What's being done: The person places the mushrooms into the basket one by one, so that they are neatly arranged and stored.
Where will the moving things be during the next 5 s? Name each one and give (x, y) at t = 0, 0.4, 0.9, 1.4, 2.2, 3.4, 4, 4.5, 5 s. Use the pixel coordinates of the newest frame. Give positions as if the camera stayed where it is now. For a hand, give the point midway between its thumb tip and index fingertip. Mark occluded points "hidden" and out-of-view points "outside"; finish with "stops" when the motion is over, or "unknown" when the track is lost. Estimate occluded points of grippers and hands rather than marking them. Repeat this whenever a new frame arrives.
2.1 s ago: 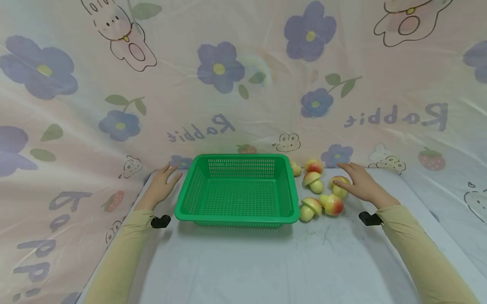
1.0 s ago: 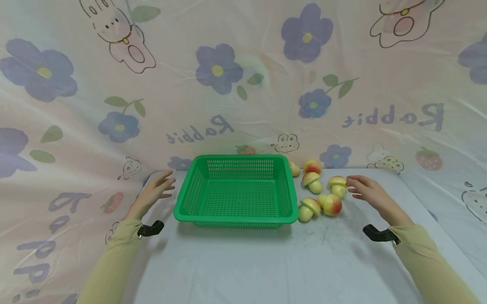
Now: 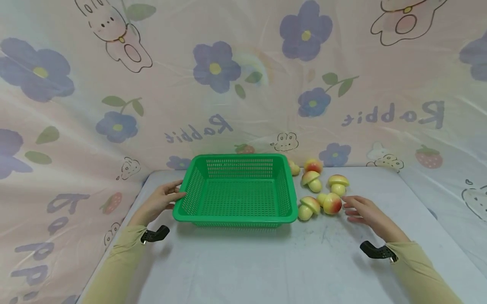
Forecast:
yellow toy mushroom with reddish cap: (330, 203) (330, 203) (330, 203) (328, 202) (328, 202) (332, 203) (332, 201) (332, 197) (329, 187)
right hand: (348, 200) (343, 200) (340, 199) (339, 198) (336, 201) (337, 200) (336, 197) (338, 192) (336, 182)

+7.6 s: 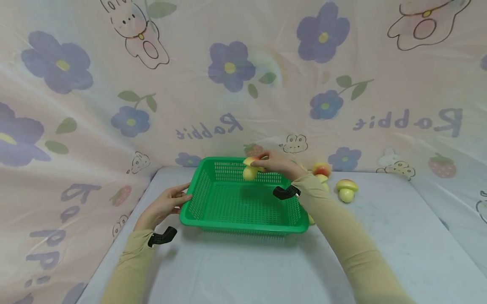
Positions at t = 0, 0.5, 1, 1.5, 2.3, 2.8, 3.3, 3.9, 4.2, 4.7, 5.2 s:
yellow toy mushroom with reddish cap: (252, 168) (240, 178) (233, 182) (231, 186) (231, 186) (223, 185) (218, 187) stops
right hand: (255, 163) (241, 173) (235, 177) (233, 182) (235, 178) (231, 178) (226, 183) (237, 169) (252, 158) (287, 149) (322, 157)

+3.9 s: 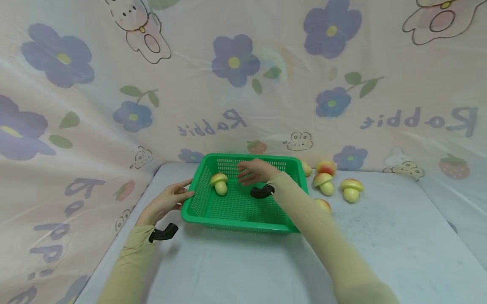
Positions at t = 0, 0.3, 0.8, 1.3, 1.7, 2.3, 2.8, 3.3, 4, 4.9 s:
right hand: (239, 167) (255, 156) (291, 147) (327, 157) (342, 175) (345, 190) (340, 195) (335, 198) (328, 201) (323, 204)

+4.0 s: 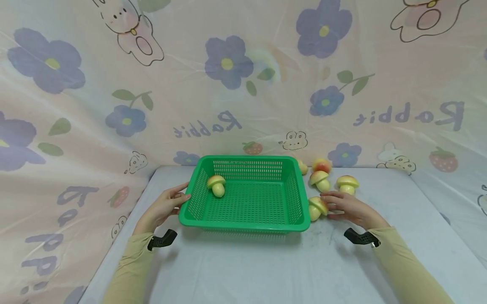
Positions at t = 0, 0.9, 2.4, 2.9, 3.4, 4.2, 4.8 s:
yellow toy mushroom with reddish cap: (317, 208) (317, 207) (324, 205) (331, 199) (334, 192) (317, 179) (294, 174)
right hand: (325, 197) (320, 200) (329, 199) (335, 192) (339, 185) (322, 172) (296, 168)

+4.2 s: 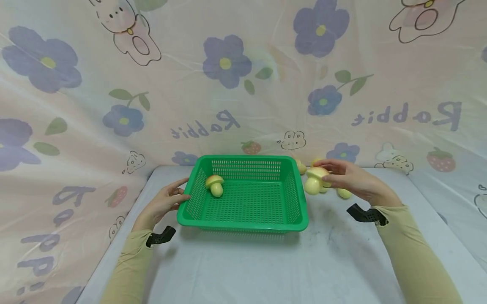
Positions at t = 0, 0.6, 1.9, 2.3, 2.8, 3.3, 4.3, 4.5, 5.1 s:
yellow toy mushroom with reddish cap: (316, 179) (292, 174) (260, 172) (253, 172) (244, 175) (244, 177) (240, 181) stops
right hand: (321, 172) (295, 168) (260, 166) (253, 166) (246, 168) (244, 170) (239, 175) stops

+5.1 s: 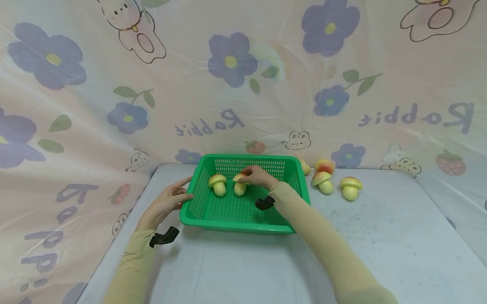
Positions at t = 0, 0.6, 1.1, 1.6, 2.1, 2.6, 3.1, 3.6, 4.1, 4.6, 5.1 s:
right hand: (241, 177) (245, 182) (246, 182) (244, 179) (247, 176) (245, 178) (245, 175) (246, 173) (251, 166) (259, 159) (286, 155)

